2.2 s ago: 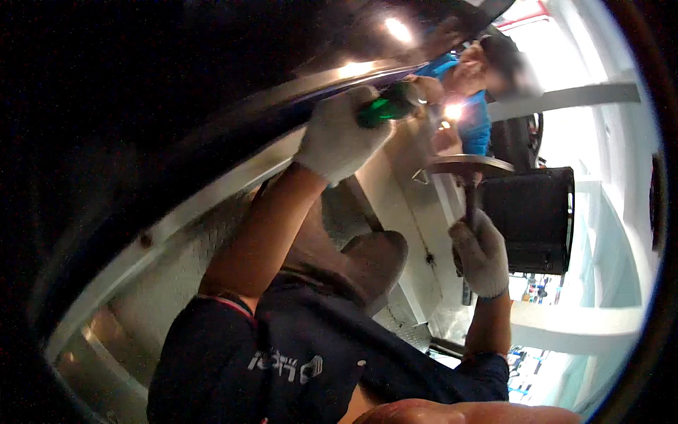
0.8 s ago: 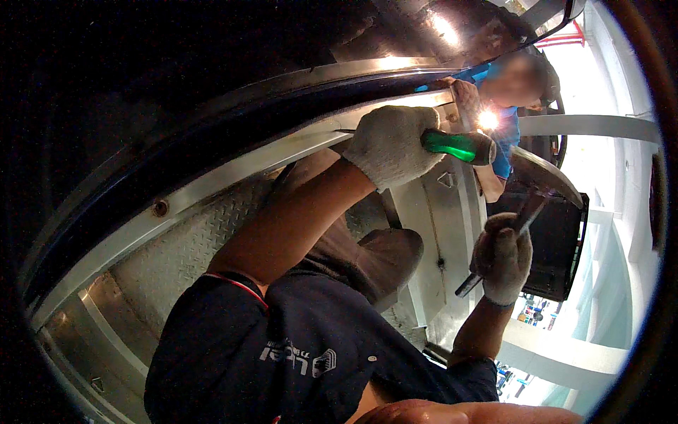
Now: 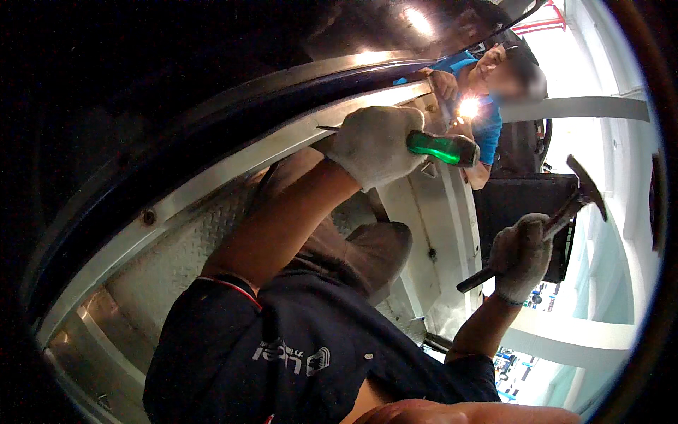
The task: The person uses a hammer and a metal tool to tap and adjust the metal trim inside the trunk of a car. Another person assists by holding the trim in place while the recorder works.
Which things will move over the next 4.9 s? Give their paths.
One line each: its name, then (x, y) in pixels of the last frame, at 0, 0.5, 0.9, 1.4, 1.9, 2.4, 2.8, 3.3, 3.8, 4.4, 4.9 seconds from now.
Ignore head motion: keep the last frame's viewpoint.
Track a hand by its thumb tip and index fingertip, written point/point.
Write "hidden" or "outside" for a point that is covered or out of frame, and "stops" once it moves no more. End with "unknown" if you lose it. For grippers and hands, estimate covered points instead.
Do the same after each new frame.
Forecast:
green-handled screwdriver: (422, 143) (416, 146) (416, 137) (415, 134) (423, 151) (374, 79) (367, 79) (348, 120) (350, 123) (365, 103) (365, 93)
metal hammer: (555, 222) (524, 214) (507, 206) (497, 225) (516, 211) (508, 211) (496, 209) (481, 199) (496, 194) (484, 186) (481, 191)
left hand: (425, 150)/(411, 141) (417, 152)/(402, 143) (415, 148)/(401, 139) (406, 145)/(396, 137) (423, 159)/(409, 148) (406, 109)/(382, 107) (423, 90)/(370, 97) (444, 77)/(386, 90) (452, 85)/(390, 94) (393, 129)/(370, 123) (397, 116)/(367, 121)
right hand: (532, 223)/(522, 221) (507, 221)/(494, 217) (490, 219)/(478, 215) (518, 211)/(505, 212) (512, 219)/(494, 218) (501, 211)/(483, 209) (490, 211)/(474, 196) (474, 206)/(487, 183) (475, 212)/(490, 190) (498, 203)/(486, 177) (456, 212)/(460, 192)

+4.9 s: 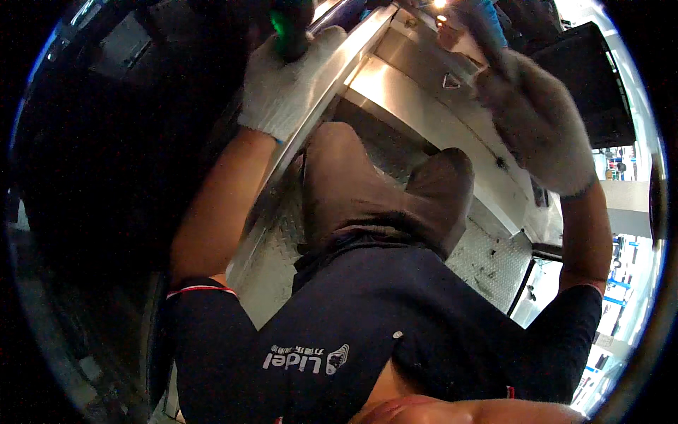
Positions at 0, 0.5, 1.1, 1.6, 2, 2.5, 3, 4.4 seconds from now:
green-handled screwdriver: (289, 40) (306, 23) (305, 21) (304, 20) (305, 27) (318, 53) (316, 30) (321, 42)
metal hammer: (496, 55) (547, 61) (547, 55) (546, 52) (535, 53) (601, 57) (600, 41) (476, 33)
left hand: (339, 36)/(315, 63) (367, 0)/(335, 28) outside/(332, 15) outside/(336, 20) (370, 13)/(343, 31) (356, 63)/(336, 79) (360, 40)/(343, 58) (359, 52)/(341, 65)
right hand: (483, 97)/(473, 72) (535, 69)/(515, 71) (538, 79)/(520, 56) (537, 78)/(528, 45) (526, 62)/(507, 61) (556, 27)/(531, 12) (572, 69)/(554, 54) (491, 69)/(484, 49)

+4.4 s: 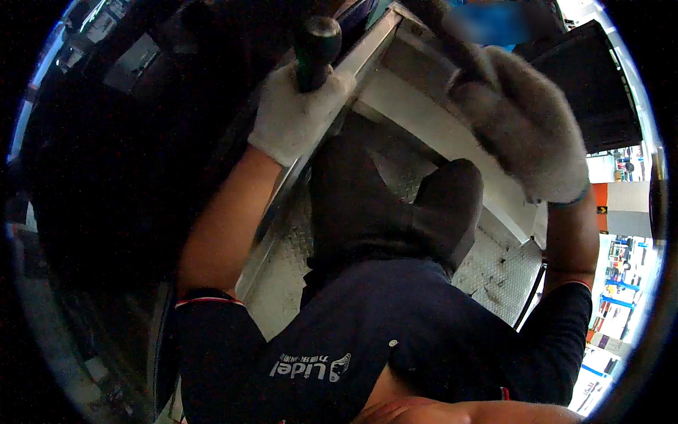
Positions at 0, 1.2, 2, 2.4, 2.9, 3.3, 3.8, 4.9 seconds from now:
green-handled screwdriver: (311, 70) (283, 83) (290, 82) (292, 82) (292, 81) (311, 74) (332, 62) (255, 61)
metal hammer: (468, 58) (449, 182) (436, 180) (434, 180) (434, 176) (521, 94) hidden (480, 159)
left hand: (350, 78)/(333, 92) (333, 75)/(325, 90) (351, 43)/(333, 72) (341, 38)/(330, 68) (350, 45)/(329, 77) (358, 75)/(335, 87) (362, 76)/(345, 69) (305, 58)/(309, 68)
right hand: (482, 98)/(476, 73) (441, 194)/(433, 201) (428, 194)/(421, 200) (424, 195)/(418, 202) (427, 190)/(419, 192) (500, 114)/(484, 98) unknown

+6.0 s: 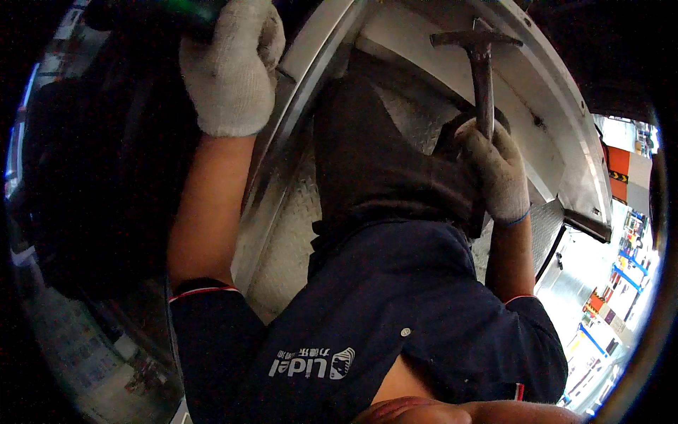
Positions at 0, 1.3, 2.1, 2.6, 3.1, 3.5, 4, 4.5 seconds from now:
green-handled screwdriver: (193, 15) outside (273, 9) (283, 12) (320, 17) (300, 12) (291, 18) (287, 28)
metal hammer: (484, 106) hidden (542, 67) (597, 33) hidden (618, 70) (501, 113) (456, 141)
left hand: outside/(268, 18) outside/(341, 8) (327, 7)/(318, 20) (335, 14)/(321, 26) (363, 20)/(349, 28) (344, 16)/(337, 23) (356, 6)/(346, 29) (360, 36)/(366, 43)

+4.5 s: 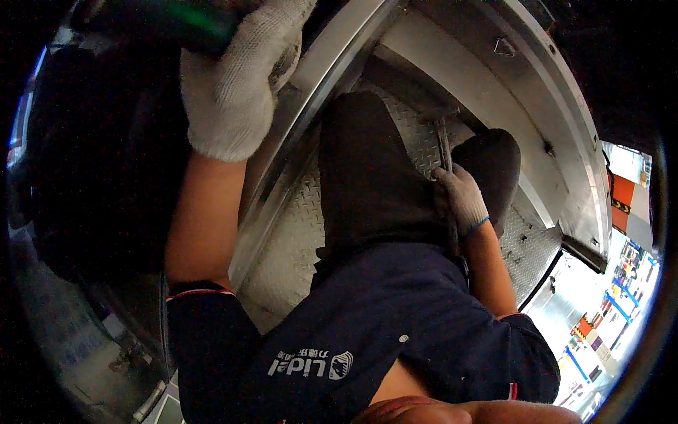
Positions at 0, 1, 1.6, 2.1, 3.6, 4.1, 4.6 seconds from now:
green-handled screwdriver: (201, 26) (125, 42) (403, 153) (402, 183) (394, 182) (394, 183) (403, 188)
metal hammer: (445, 154) (393, 130) (449, 126) (445, 149) (431, 148) (427, 149) (426, 154)
left hand: (291, 24)/(300, 33) outside (407, 175)/(399, 141) (284, 115)/(246, 89) (282, 125)/(243, 103) (283, 143)/(252, 95) (296, 139)/(264, 97)
right hand: (436, 170)/(433, 175) (380, 164)/(393, 151) (432, 149)/(415, 129) (433, 149)/(421, 149) (416, 146)/(405, 154) (416, 147)/(404, 149) (420, 149)/(410, 155)

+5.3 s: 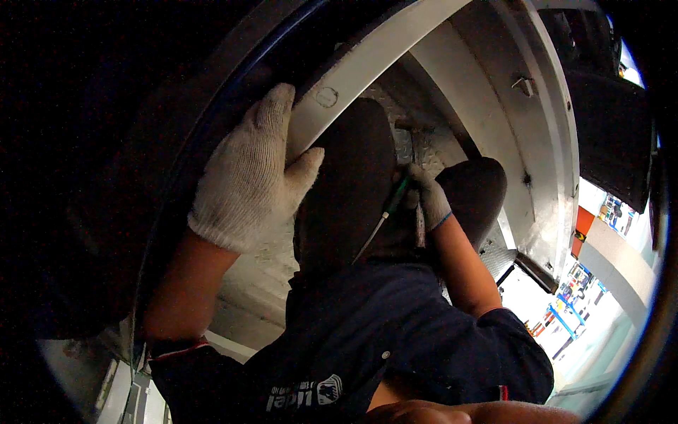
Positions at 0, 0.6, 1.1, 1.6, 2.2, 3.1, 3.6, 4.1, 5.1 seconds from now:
green-handled screwdriver: (392, 204) (392, 204) (392, 205) (396, 204) (482, 170) (515, 158) (476, 32) (492, 41) (530, 134)
metal hammer: (417, 170) (417, 167) (417, 169) (429, 171) (592, 217) (629, 239) (643, 212) hidden (626, 219)
left hand: (312, 151)/(281, 89) (314, 152)/(283, 89) (316, 153)/(281, 88) (320, 144)/(286, 81) (501, 181)/(517, 158) (502, 162)/(504, 121) (515, 53)/(480, 24) (530, 68)/(486, 26) (525, 133)/(520, 106)
right hand: (412, 166)/(400, 170) (412, 166)/(401, 170) (412, 166)/(398, 169) (429, 163)/(414, 165) (549, 253)/(570, 185) (562, 249)/(597, 159) (615, 255)/(618, 203) unknown

